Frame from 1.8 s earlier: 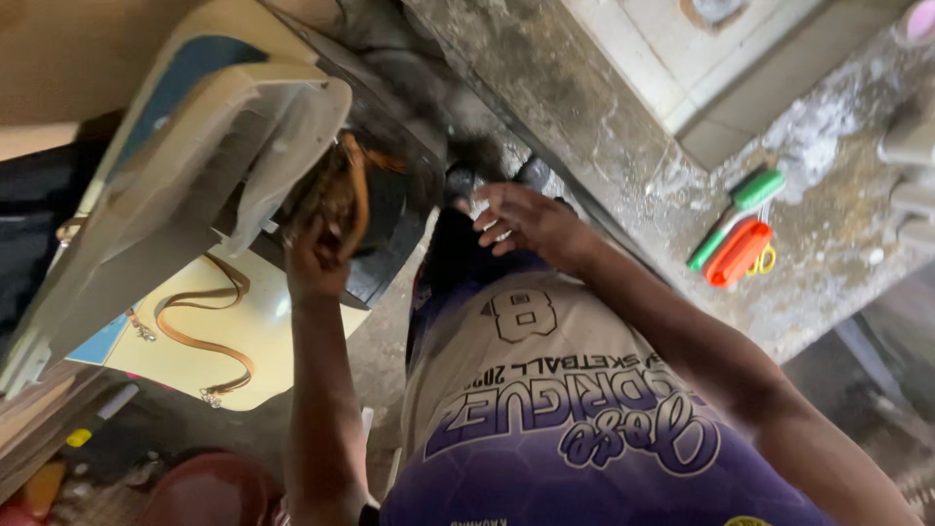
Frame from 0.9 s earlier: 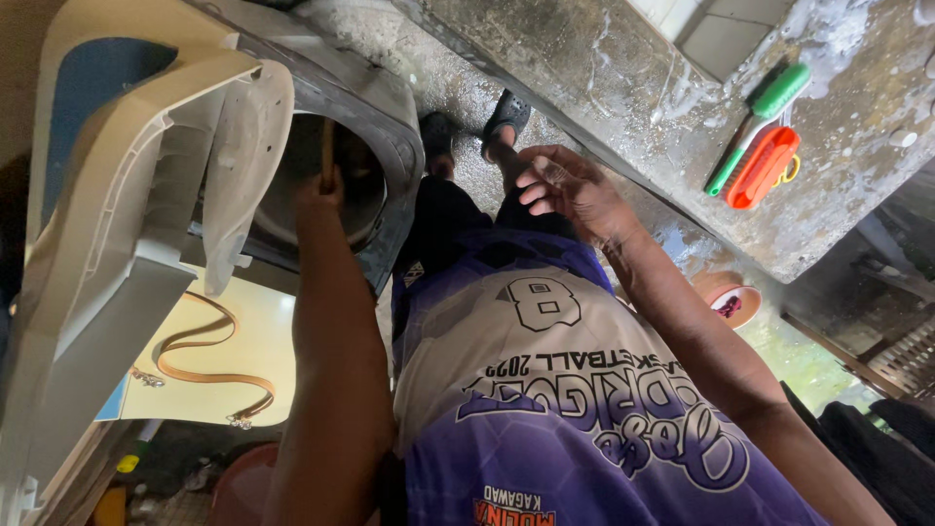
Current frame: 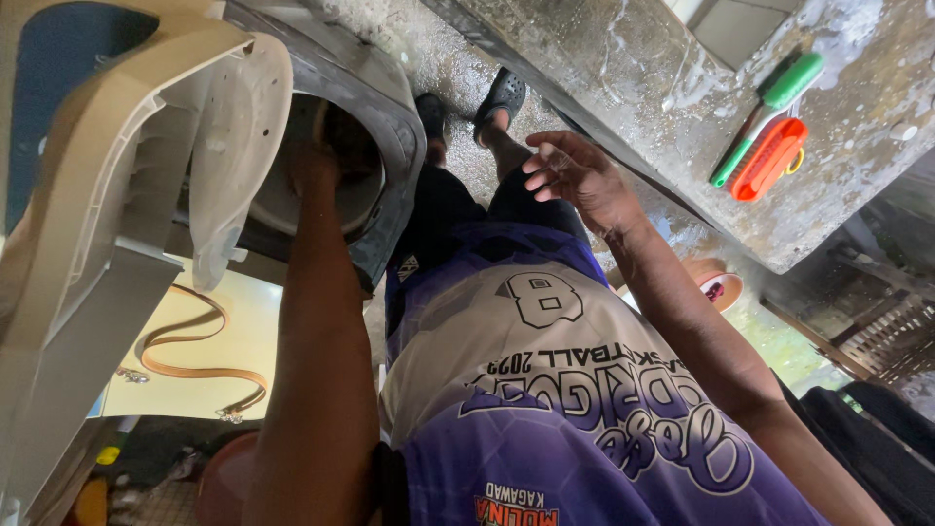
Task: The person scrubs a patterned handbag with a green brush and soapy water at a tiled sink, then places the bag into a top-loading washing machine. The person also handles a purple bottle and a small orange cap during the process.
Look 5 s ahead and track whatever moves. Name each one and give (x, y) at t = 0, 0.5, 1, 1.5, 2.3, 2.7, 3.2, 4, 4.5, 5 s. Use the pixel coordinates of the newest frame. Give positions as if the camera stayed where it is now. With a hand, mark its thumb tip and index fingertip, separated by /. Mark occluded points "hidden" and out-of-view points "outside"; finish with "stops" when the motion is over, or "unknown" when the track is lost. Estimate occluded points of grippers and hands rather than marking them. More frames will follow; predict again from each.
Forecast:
brown patterned handbag: (336, 139) (308, 142) (330, 146) (352, 143) hidden hidden hidden hidden hidden hidden
round white perforated spinner cover: (238, 146) (238, 146) (238, 146) (238, 146) (238, 146) (238, 146) (238, 146) (256, 209) (240, 251) hidden
cream washing machine lid: (95, 234) (95, 234) (95, 234) (95, 234) (95, 234) (95, 234) (95, 234) (95, 234) (76, 265) (234, 223)
left hand: (289, 135)/(307, 126) (261, 153)/(279, 146) (287, 147)/(306, 144) (347, 129)/(361, 134) (328, 92)/(324, 98) (335, 116)/(327, 121) (343, 59)/(335, 66) (332, 273)/(289, 255) (114, 388)/outside (354, 262)/(315, 239)
right hand: (547, 150)/(530, 145) (553, 153)/(536, 147) (551, 157)/(536, 150) (554, 158)/(541, 151) (570, 184)/(558, 183) (566, 176)/(553, 168) (568, 174)/(559, 173) (465, 173)/(446, 159) (466, 170)/(447, 157) (484, 182)/(469, 169)

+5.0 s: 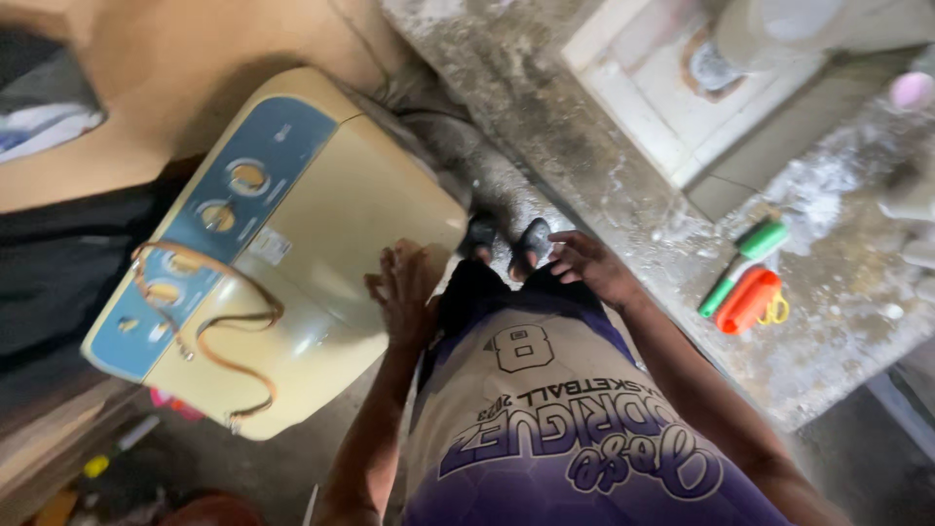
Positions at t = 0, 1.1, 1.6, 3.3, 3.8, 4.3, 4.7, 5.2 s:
cream washing machine lid: (358, 234) (433, 193) hidden hidden hidden hidden hidden hidden
left hand: (436, 285)/(417, 255) (457, 86)/(441, 63) (640, 17)/outside unknown
right hand: (560, 247)/(550, 238) (745, 320)/(739, 307) (885, 351)/(862, 357) (874, 343)/(859, 354) (877, 346)/(860, 356) (853, 335)/(838, 343) (873, 340)/(852, 350) (868, 340)/(851, 347)

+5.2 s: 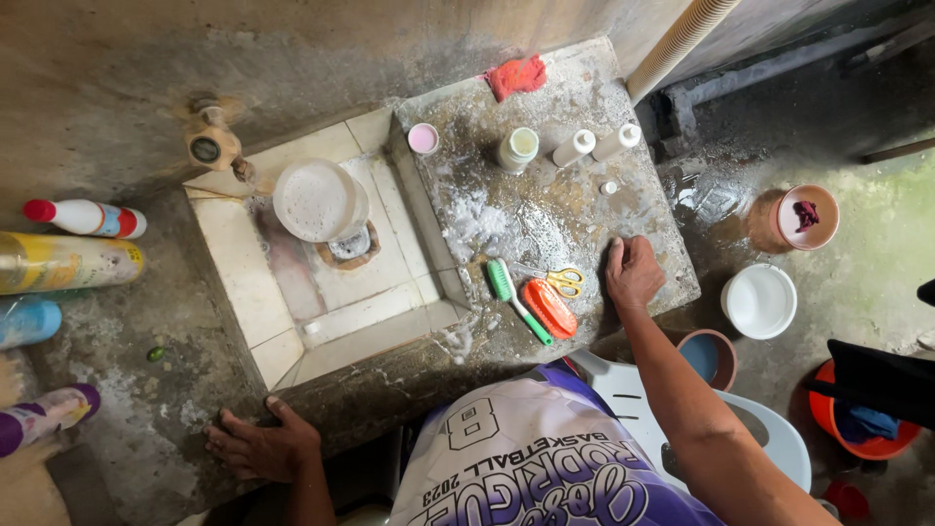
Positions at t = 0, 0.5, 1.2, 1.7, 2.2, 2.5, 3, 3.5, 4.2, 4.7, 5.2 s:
left hand: (272, 397)/(221, 412) (272, 397)/(223, 412) (278, 390)/(225, 406) (276, 389)/(226, 402) (276, 391)/(225, 406) (277, 392)/(226, 407) (280, 396)/(230, 411) (284, 390)/(234, 403) (284, 388)/(236, 402) (288, 387)/(239, 402) (296, 405)/(249, 422)
right hand: (617, 238)/(622, 248) (616, 237)/(623, 250) (623, 231)/(630, 245) (623, 232)/(630, 243) (625, 233)/(631, 245) (620, 234)/(626, 246) (619, 231)/(625, 242) (624, 229)/(631, 240) stops

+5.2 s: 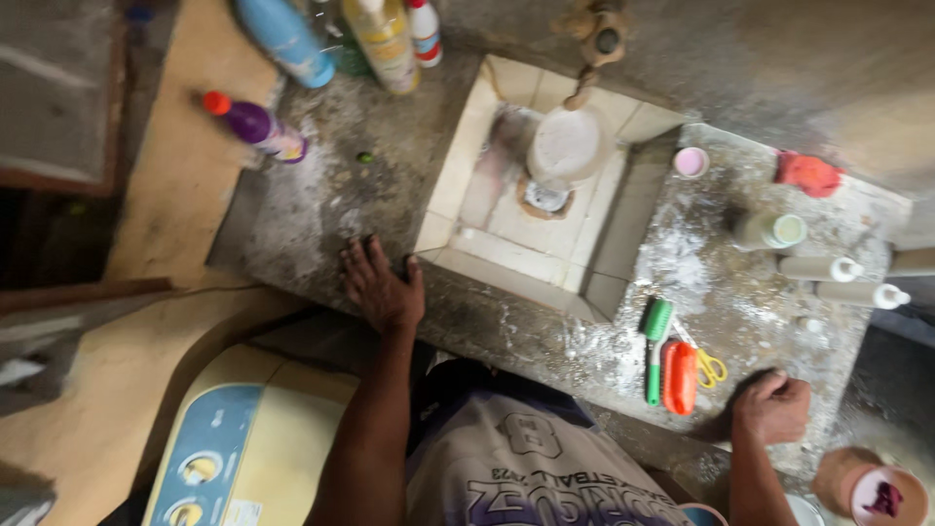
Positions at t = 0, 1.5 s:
left hand: (413, 259)/(371, 238) (400, 266)/(353, 250)

